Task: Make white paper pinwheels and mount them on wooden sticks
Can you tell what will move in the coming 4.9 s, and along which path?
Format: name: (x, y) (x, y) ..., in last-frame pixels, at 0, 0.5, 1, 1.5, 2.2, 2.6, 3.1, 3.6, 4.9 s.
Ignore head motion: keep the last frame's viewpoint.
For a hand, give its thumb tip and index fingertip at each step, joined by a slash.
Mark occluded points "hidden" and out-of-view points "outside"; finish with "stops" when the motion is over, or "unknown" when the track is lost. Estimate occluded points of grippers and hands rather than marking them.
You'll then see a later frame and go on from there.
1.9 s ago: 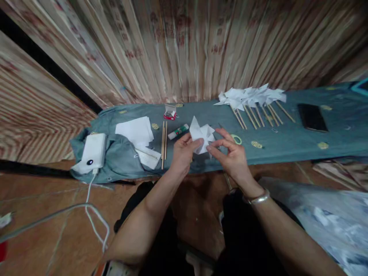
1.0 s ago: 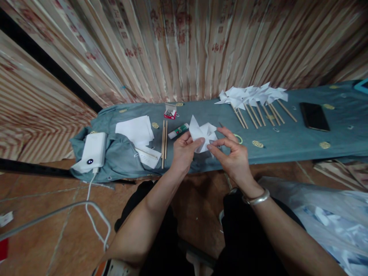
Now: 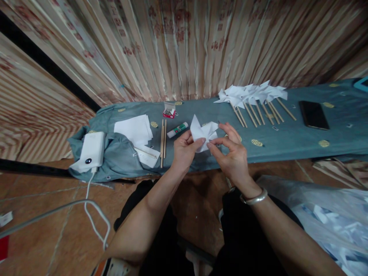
white paper pinwheel: (204, 135) (205, 135) (204, 136) (188, 128) (186, 130) (193, 132) (205, 135) stops
left hand: (208, 139)/(203, 131) (209, 140)/(205, 132) (211, 140)/(204, 131) (190, 131)/(183, 125) (188, 134)/(182, 127) (195, 136)/(190, 129) (211, 141)/(205, 132) stops
right hand: (209, 144)/(209, 147) (210, 144)/(210, 147) (209, 145)/(209, 148) (225, 140)/(222, 140) (207, 146)/(205, 148) (212, 141)/(213, 143) (211, 144)/(211, 146) stops

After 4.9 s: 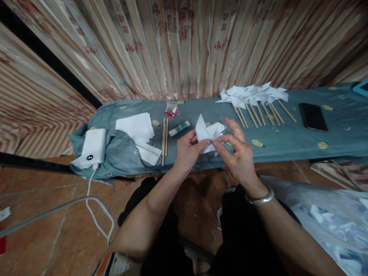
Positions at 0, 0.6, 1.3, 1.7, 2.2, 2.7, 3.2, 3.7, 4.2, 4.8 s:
white paper pinwheel: (209, 134) (208, 135) (205, 139) (206, 139) (208, 141) stops
left hand: (213, 140)/(208, 131) (215, 141)/(208, 131) (212, 144)/(206, 135) (212, 144)/(206, 138) (212, 145)/(207, 142) (213, 145)/(209, 142) (213, 145)/(207, 145) stops
right hand: (215, 143)/(214, 145) (214, 142)/(214, 144) (209, 143)/(211, 135) (209, 145)/(210, 138) (211, 145)/(210, 143) (211, 144)/(211, 142) (212, 145)/(211, 144) stops

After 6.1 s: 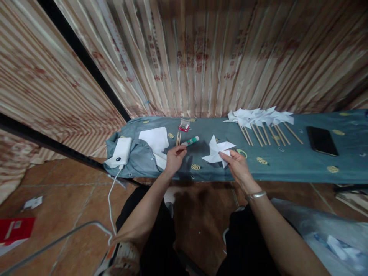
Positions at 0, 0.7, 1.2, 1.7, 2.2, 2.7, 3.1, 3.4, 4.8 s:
white paper pinwheel: (219, 153) (228, 151) (232, 152) (231, 152) (220, 168) (222, 170) (222, 170) stops
wooden stick: (179, 141) (181, 147) (183, 146) (189, 140) (237, 158) (233, 144) (231, 146) stops
left hand: (186, 151)/(187, 147) (179, 141)/(182, 141) (180, 140)/(181, 133) (183, 130)/(183, 129) (220, 157)/(219, 159) (224, 164)/(222, 162) (225, 168)/(220, 165) (223, 168)/(219, 166) (226, 171)/(222, 168)
right hand: (219, 153)/(220, 153) (229, 152)/(229, 151) (233, 154)/(232, 151) (234, 154)/(232, 154) (227, 168)/(225, 169) (234, 172)/(228, 166) (236, 175)/(232, 167) stops

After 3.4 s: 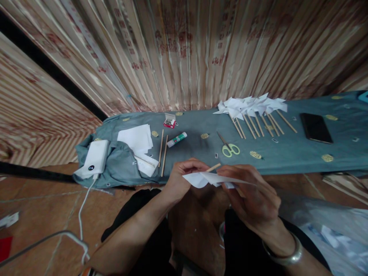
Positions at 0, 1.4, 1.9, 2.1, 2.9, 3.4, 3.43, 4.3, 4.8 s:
white paper pinwheel: (210, 179) (211, 182) (211, 182) (214, 175) (203, 167) (192, 169) stops
wooden stick: (211, 169) (211, 173) (211, 172) (204, 180) (183, 200) (178, 203) (179, 202) (186, 198) (192, 202)
left hand: (211, 175)/(207, 172) (214, 181)/(210, 175) (213, 180)/(209, 175) (211, 177)/(208, 175) (200, 173)/(200, 174) (194, 180)/(192, 177) (195, 180)/(192, 176) (194, 177)/(193, 173) (201, 181)/(199, 187)
right hand: (226, 183)/(220, 178) (226, 186)/(221, 181) (226, 183)/(221, 182) (222, 176)/(221, 175) (203, 169)/(204, 168) (192, 171)/(196, 169) (192, 171)/(196, 169) (198, 168)/(197, 168) (198, 168)/(198, 167)

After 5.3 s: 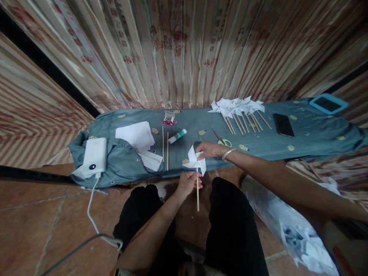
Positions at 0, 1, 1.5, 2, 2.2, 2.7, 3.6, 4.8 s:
white paper pinwheel: (196, 161) (197, 161) (198, 163) (198, 162) (198, 162) (198, 162) (196, 158) (210, 144)
wooden stick: (198, 187) (198, 188) (194, 188) (194, 188) (194, 188) (197, 188) (198, 185) (208, 168)
small metal thumbtack: hidden hidden hidden hidden hidden hidden (196, 157) (211, 143)
left hand: (202, 171)/(202, 177) (201, 171)/(203, 177) (201, 172)/(202, 179) (200, 171)/(202, 179) (201, 171)/(202, 179) (202, 171)/(202, 180) (200, 169)/(203, 175) (212, 158)/(214, 161)
right hand: (198, 160)/(200, 160) (199, 160)/(201, 160) (200, 161)/(202, 162) (201, 161)/(201, 162) (201, 161)/(202, 162) (200, 161)/(202, 162) (198, 159)/(200, 158) (213, 140)/(211, 144)

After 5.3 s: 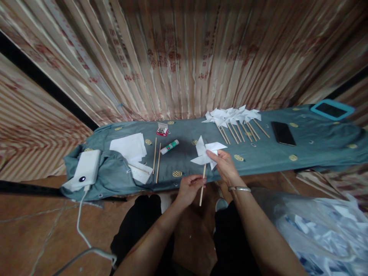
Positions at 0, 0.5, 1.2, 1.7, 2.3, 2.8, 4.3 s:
wooden stick: (204, 180) (200, 177) stops
left hand: (209, 179)/(206, 179) (204, 176)/(202, 176) stops
right hand: (206, 151)/(207, 153) (212, 156)/(212, 156) (209, 159)/(208, 163) (218, 152)/(218, 152) (207, 159)/(210, 163) (209, 158)/(209, 161) (216, 154)/(217, 157)

